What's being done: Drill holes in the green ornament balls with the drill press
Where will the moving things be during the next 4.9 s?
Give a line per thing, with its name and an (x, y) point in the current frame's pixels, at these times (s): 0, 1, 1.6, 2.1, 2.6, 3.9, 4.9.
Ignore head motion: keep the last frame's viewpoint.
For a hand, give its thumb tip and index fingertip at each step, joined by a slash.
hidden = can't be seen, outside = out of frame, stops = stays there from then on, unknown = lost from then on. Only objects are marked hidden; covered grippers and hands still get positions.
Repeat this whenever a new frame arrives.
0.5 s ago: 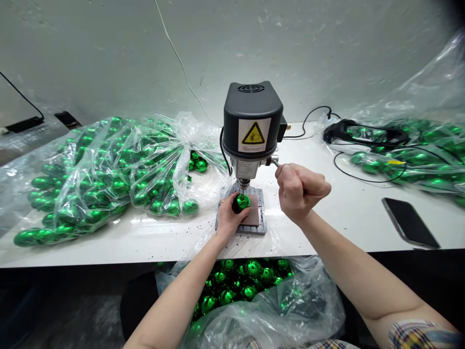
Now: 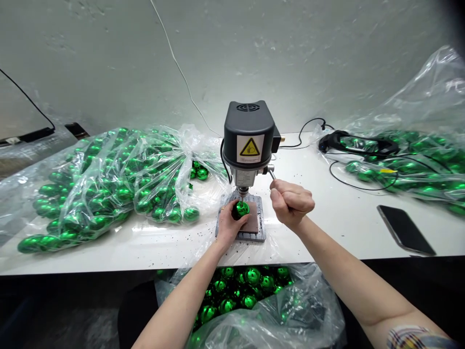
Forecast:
green ornament ball: (202, 174) (201, 168) (234, 206) (242, 207) (242, 207) (231, 262) hidden
drill press lever with red knob: (283, 192) (288, 140) (290, 143) (291, 143) (291, 165) (291, 153) (294, 150)
left hand: (247, 216)/(239, 200) (208, 174)/(207, 169) (232, 211)/(228, 201) (244, 216)/(238, 202) (246, 217)/(239, 202) (234, 230)/(230, 222) (214, 192)/(215, 189)
right hand: (270, 193)/(289, 211) (279, 115)/(286, 146) (285, 112)/(291, 146) (289, 109)/(290, 145) (287, 145)/(288, 178) (283, 129)/(287, 161) (288, 128)/(291, 162)

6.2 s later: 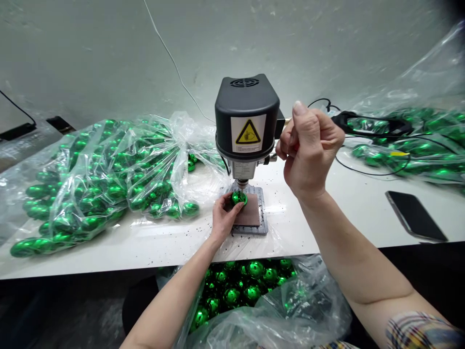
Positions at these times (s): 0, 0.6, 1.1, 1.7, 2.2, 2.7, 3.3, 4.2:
drill press lever with red knob: (300, 136) (300, 124) (300, 136) (292, 184) (295, 174) (297, 132) (297, 112) (291, 105)
left hand: (241, 202)/(232, 193) (242, 206)/(234, 193) (246, 208)/(237, 195) (245, 209)/(237, 196) (246, 208)/(237, 196) (233, 223)/(217, 215) (250, 216)/(225, 204) (337, 32)/(316, 41)
right hand: (298, 103)/(299, 150) (296, 87)/(292, 130) (293, 105)/(298, 147) (280, 175)/(297, 198) (285, 159)/(295, 188) (289, 104)/(294, 142) (290, 72)/(292, 119) (293, 82)/(281, 114)

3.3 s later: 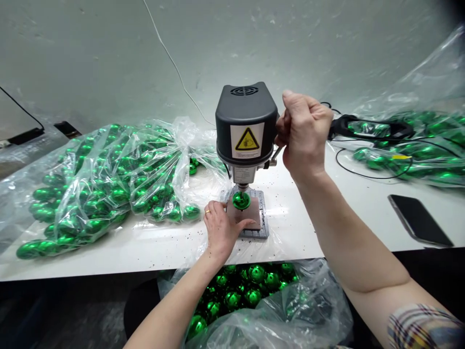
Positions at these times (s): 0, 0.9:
drill press lever with red knob: (296, 118) (290, 111)
left hand: (251, 218)/(226, 206) (334, 43)/(314, 50)
right hand: (289, 80)/(291, 125) (292, 90)/(281, 119)

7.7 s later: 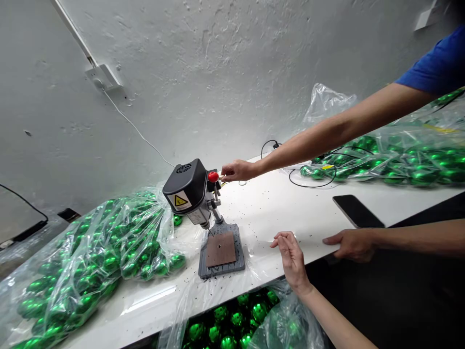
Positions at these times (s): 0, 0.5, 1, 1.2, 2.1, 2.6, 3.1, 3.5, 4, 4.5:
open clear plastic bag of green balls: (243, 322) (243, 322) (243, 322) (243, 322) (243, 322) (243, 322) (243, 322) (243, 322) outside outside
right hand: (281, 240)/(273, 248) (271, 233)/(266, 245) (266, 247)/(271, 260) (263, 260)/(269, 267) (237, 267)/(234, 239) (237, 272)/(237, 244) (238, 281)/(238, 249) (261, 258)/(262, 257) (262, 295)/(268, 279) (291, 295)/(288, 295)

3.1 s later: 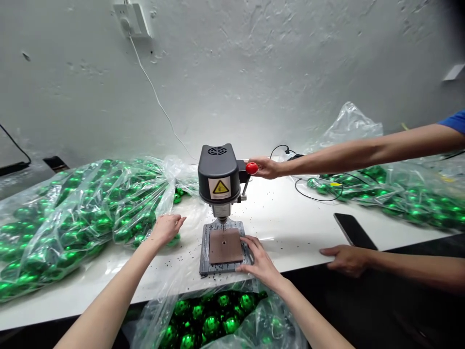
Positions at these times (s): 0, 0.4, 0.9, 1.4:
open clear plastic bag of green balls: (214, 318) (214, 318) outside outside
left hand: (185, 218)/(179, 227) (192, 258)/(191, 261) (196, 331)/(196, 322) outside
right hand: (236, 269)/(239, 240) (263, 253)/(261, 252) (259, 286)/(263, 273) (282, 291)/(278, 291)

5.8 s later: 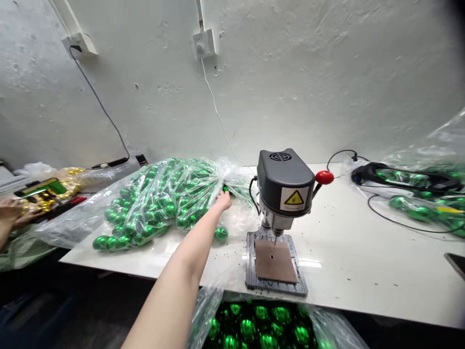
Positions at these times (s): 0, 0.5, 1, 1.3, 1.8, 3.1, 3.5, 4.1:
green ornament ball: (225, 191) (228, 206) (233, 233) (250, 264) (281, 303) (242, 267) (257, 246) (263, 243)
open clear plastic bag of green balls: (272, 325) (272, 325) outside outside outside stops

